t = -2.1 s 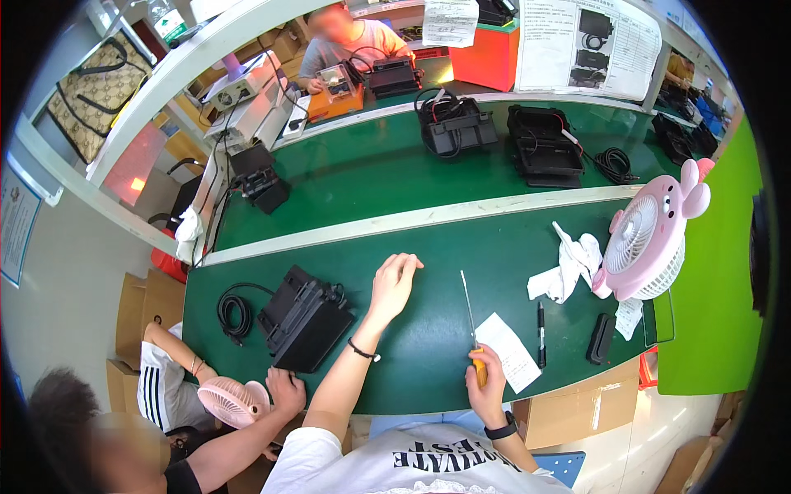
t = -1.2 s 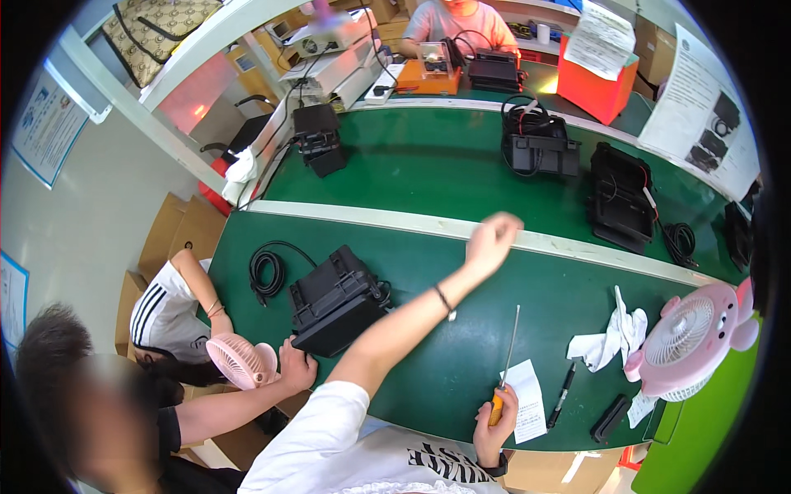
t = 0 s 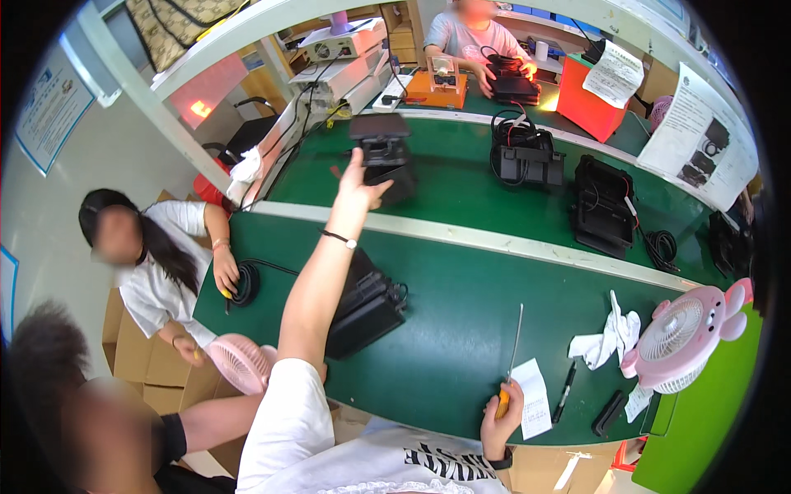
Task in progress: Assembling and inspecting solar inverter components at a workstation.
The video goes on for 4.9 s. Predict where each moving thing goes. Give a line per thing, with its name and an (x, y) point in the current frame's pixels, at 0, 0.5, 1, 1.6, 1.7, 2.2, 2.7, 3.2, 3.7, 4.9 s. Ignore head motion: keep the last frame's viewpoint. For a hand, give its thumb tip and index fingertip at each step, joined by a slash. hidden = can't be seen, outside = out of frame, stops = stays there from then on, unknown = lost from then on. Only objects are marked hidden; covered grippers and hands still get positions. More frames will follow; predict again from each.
yellow-handled screwdriver: (510, 370) (527, 375) (538, 373) (532, 377) (538, 371) (540, 376) (542, 382) (542, 380) (539, 379) (552, 304)
black solar panel case: (382, 156) (487, 257) (484, 329) (478, 352) (469, 368) (461, 362) stops
coiled black cable: hidden hidden hidden (463, 389) (460, 408) (469, 414) (383, 357) (334, 311) (327, 324) (327, 324)
left hand: (350, 146)/(376, 152) (449, 271)/(466, 269) (426, 404)/(428, 384) (440, 346)/(472, 315) (442, 363)/(457, 328) (462, 432)/(477, 392) (339, 352)/(354, 324) (332, 303)/(298, 290) (426, 431)/(438, 432) (478, 432)/(462, 412)
right hand: (496, 400)/(504, 387) (509, 395)/(523, 383) (508, 403)/(526, 380) (489, 399)/(526, 379) (503, 396)/(526, 377) (507, 399)/(522, 385) (509, 404)/(519, 395) (510, 401)/(517, 393) (510, 401)/(517, 393) (538, 332)/(550, 316)

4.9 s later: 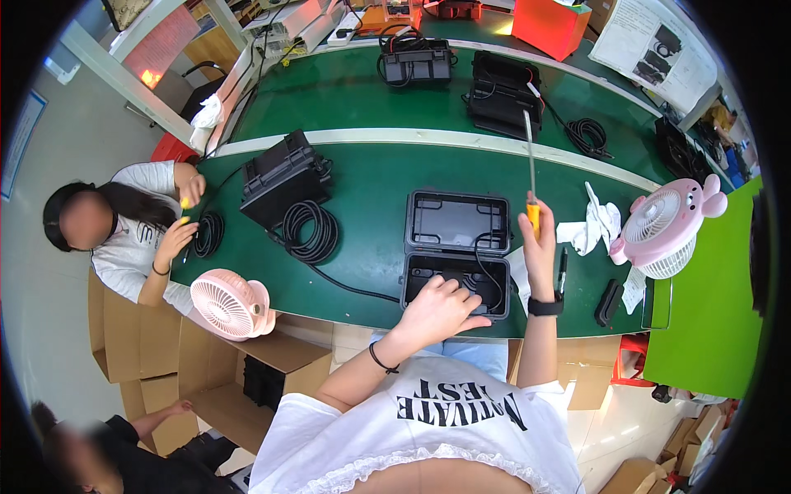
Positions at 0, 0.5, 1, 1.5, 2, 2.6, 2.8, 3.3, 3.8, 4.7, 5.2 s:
yellow-handled screwdriver: (531, 188) (562, 215) (568, 244) (562, 238) (573, 223) (535, 196) (501, 167) (532, 185) (516, 214) (505, 214) (505, 213)
black solar panel case: (456, 254) (463, 242) (461, 252) (454, 249) (454, 243) (438, 225) (443, 239) (452, 234) (450, 227) stops
left hand: (485, 326)/(464, 307) (482, 319)/(458, 296) (409, 314)/(413, 301) (408, 293)/(409, 259) (419, 302)/(421, 277) (450, 275)/(440, 258) (444, 291)/(439, 279) (439, 301)/(442, 277) (429, 257)/(406, 233) (428, 247)/(414, 190) (433, 233)/(415, 198)
right hand: (523, 216)/(531, 200) (533, 233)/(549, 212) (543, 249)/(557, 239) (545, 245)/(553, 235) (550, 235)/(561, 221) (511, 219)/(528, 200) (495, 192)/(509, 174) (518, 214)/(529, 192) (498, 243)/(511, 221) (489, 243)/(502, 221) (491, 242)/(499, 219)

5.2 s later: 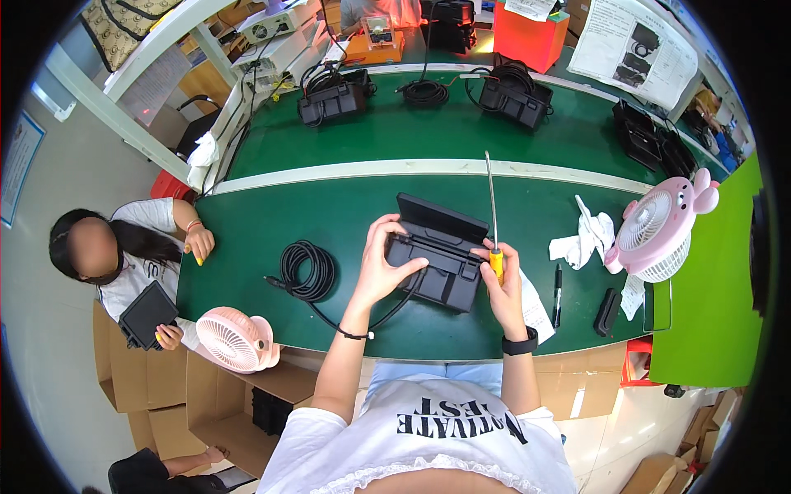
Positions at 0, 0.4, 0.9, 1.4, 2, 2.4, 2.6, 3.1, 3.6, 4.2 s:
yellow-handled screwdriver: (496, 237) (496, 241) (495, 230) (458, 237) (459, 277) (465, 276) (476, 277) (507, 316) (506, 314) (499, 295)
black solar panel case with cable: (334, 96) (334, 96) (334, 96) (334, 96) (334, 96) (334, 96) (334, 96) (334, 96) (309, 85) (410, 137)
left hand: (426, 263)/(406, 230) (422, 260)/(395, 244) (421, 262)/(392, 249) (420, 263)/(409, 240) (414, 275)/(413, 270) (409, 274)/(409, 272) (399, 272)/(405, 268) (326, 112)/(308, 85) (315, 145)/(303, 132) (386, 203)/(381, 176)
right hand: (483, 267)/(490, 244) (486, 268)/(498, 251) (481, 261)/(489, 239) (469, 268)/(474, 245) (472, 303)/(474, 283) (472, 306)/(475, 286) (474, 307)/(482, 288) (477, 328)/(488, 312) (478, 324)/(482, 312) (478, 309)/(484, 293)

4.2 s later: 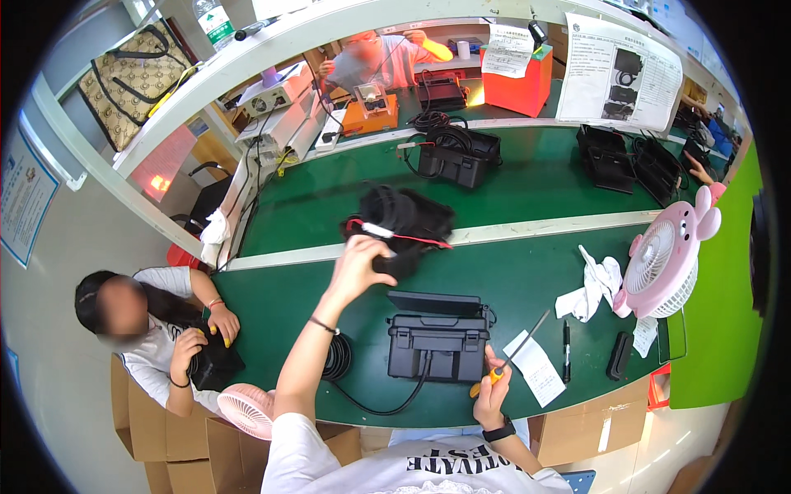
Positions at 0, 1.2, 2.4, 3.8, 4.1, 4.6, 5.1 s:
yellow-handled screwdriver: (507, 361) (506, 344) (456, 370) (444, 377) (498, 358) (521, 339) (505, 337)
black solar panel case: (438, 340) (414, 346) (408, 320) (405, 321) (405, 322) (419, 380) (412, 380)
black solar panel case with cable: (402, 230) (498, 261) stops
left hand: (391, 282)/(384, 256) (425, 345)/(429, 302) (390, 297)/(391, 289) (388, 294)/(384, 276) (407, 305)/(382, 272) (418, 394)/(402, 349) (437, 413)/(433, 400)
right hand: (486, 376)/(491, 359) (496, 368)/(500, 351) (470, 389)/(470, 374) (462, 400)/(458, 383) (505, 387)/(505, 366) (505, 370)/(516, 350) (475, 364)/(489, 343)

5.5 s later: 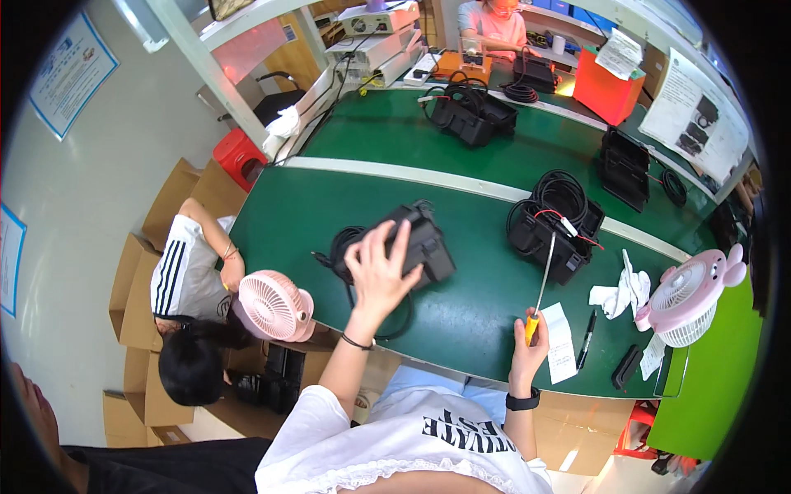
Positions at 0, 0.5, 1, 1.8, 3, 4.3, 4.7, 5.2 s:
yellow-handled screwdriver: (539, 303) (518, 322) (517, 321) (512, 318) (543, 308) (535, 301) stops
black solar panel case: (408, 248) (327, 197) stops
coiled black cable: (349, 251) (295, 226) stops
black solar panel case: (473, 114) (473, 114) (473, 114) (454, 115) (467, 258) (463, 277) stops
coiled black cable: (465, 95) (465, 95) (465, 95) (430, 111) (467, 287) (369, 260) stops
left hand: (415, 269)/(407, 225) (339, 192)/(319, 166) (455, 186)/(454, 161) (432, 153)/(434, 136) (457, 316)/(462, 283) (436, 347)/(454, 332) (453, 317)/(458, 301) (471, 345)/(476, 312)
right hand: (518, 322)/(533, 309) (511, 339)/(521, 330) (508, 339)/(519, 330) (505, 338)/(517, 327) (523, 328)/(534, 317) (505, 318)/(520, 307) stops

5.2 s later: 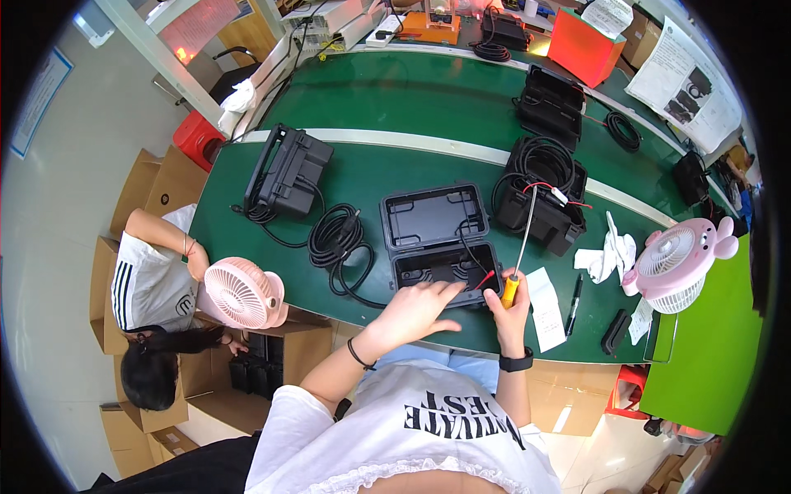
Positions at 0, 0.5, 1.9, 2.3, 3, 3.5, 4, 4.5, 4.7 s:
yellow-handled screwdriver: (518, 262) (511, 215) (533, 226) (538, 219) (547, 260) (546, 255) (540, 254) (531, 274) (532, 276)
black solar panel case: (440, 246) (439, 277) (447, 235) (446, 235) (450, 255) (448, 250) (452, 247) (456, 254) (455, 254)
left hand: (453, 318)/(457, 283) (422, 335)/(441, 316) (439, 295)/(446, 270) (437, 300)/(439, 280) (443, 307)/(426, 263) (418, 298)/(400, 286) (421, 285)/(388, 265) (423, 266)/(406, 252) (425, 265)/(411, 233)
right hand: (486, 290)/(503, 276) (495, 236)/(505, 228) (510, 253)/(522, 241) (514, 244)/(526, 232) (513, 283)/(527, 275) (513, 276)/(527, 268) (515, 275)/(524, 273) (478, 300)/(513, 292) (482, 295)/(512, 293)

